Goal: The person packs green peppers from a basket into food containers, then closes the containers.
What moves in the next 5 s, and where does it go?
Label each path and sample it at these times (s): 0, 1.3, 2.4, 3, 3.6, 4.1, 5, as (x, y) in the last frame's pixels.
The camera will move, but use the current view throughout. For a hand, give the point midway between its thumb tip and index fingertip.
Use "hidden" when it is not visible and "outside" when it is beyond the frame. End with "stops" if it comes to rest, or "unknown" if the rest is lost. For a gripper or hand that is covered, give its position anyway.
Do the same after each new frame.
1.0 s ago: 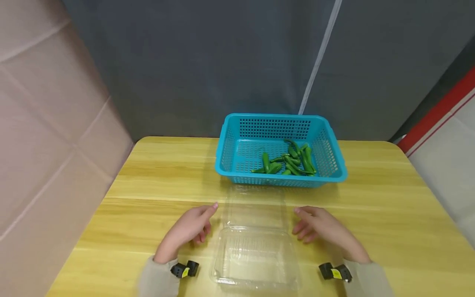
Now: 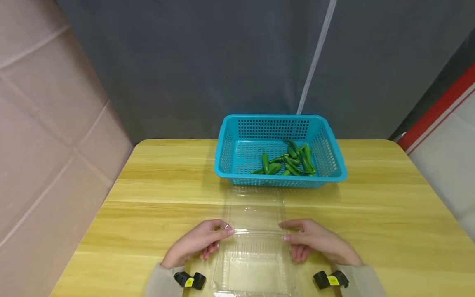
clear plastic clamshell container: (255, 243) (253, 238) (253, 226) (253, 219) (252, 212) (247, 209) (241, 207)
left hand: (230, 235) (231, 231) (232, 213) (231, 204) (232, 196) (227, 193) (219, 190)
right hand: (284, 234) (279, 231) (280, 216) (278, 208) (277, 200) (273, 200) (267, 198)

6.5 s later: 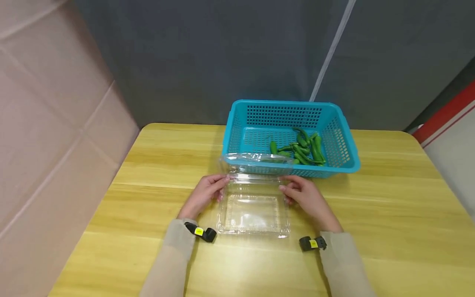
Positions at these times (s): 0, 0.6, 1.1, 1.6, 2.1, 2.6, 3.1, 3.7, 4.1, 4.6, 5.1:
right hand: (280, 184) (286, 181) (295, 177) (307, 173) (321, 155) (309, 148) (302, 154) (302, 160) (304, 164) (307, 156) (311, 148)

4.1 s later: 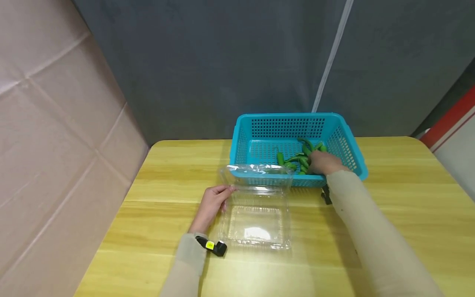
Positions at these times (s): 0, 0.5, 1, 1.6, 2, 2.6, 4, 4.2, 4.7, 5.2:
pair of green peppers: (306, 163) (308, 160) (312, 155) (316, 149) (321, 144) (324, 144) (307, 167) (303, 170) (297, 179) (288, 189)
right hand: (311, 172) (313, 164) (317, 157) (323, 147) (326, 141) (329, 138) (309, 165) (306, 170) (299, 180) (289, 190)

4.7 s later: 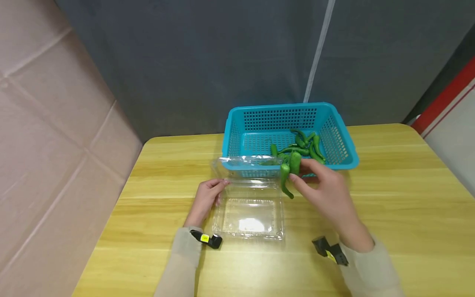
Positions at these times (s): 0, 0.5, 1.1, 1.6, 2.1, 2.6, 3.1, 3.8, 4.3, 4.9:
pair of green peppers: (290, 172) (281, 182) (265, 195) (254, 209) (248, 216) (249, 217) (246, 220) (246, 224) stops
right hand: (292, 172) (283, 183) (265, 196) (254, 209) (246, 217) (247, 218) (245, 219) (247, 225) (249, 224) (253, 226)

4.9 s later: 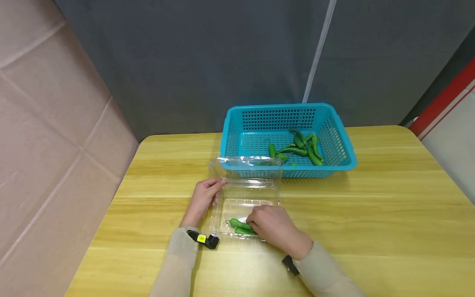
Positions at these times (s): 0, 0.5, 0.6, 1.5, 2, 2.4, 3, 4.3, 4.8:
right hand: (250, 226) (245, 221) (244, 220) (253, 201) (273, 192) (287, 183) (300, 166) (296, 161) (292, 155)

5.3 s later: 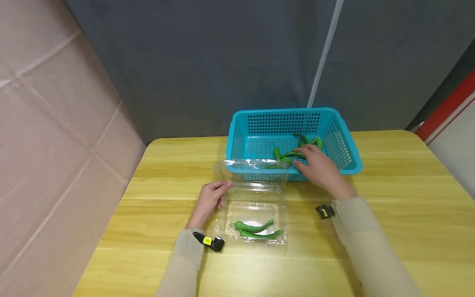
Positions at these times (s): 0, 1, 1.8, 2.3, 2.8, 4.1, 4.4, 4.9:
pair of green peppers: (286, 162) (286, 162) (284, 165) (285, 165) (284, 164) (286, 156) (288, 154) (295, 153)
right hand: (295, 156) (292, 160) (292, 167) (296, 171) (301, 165) (297, 152) (299, 148) (306, 146)

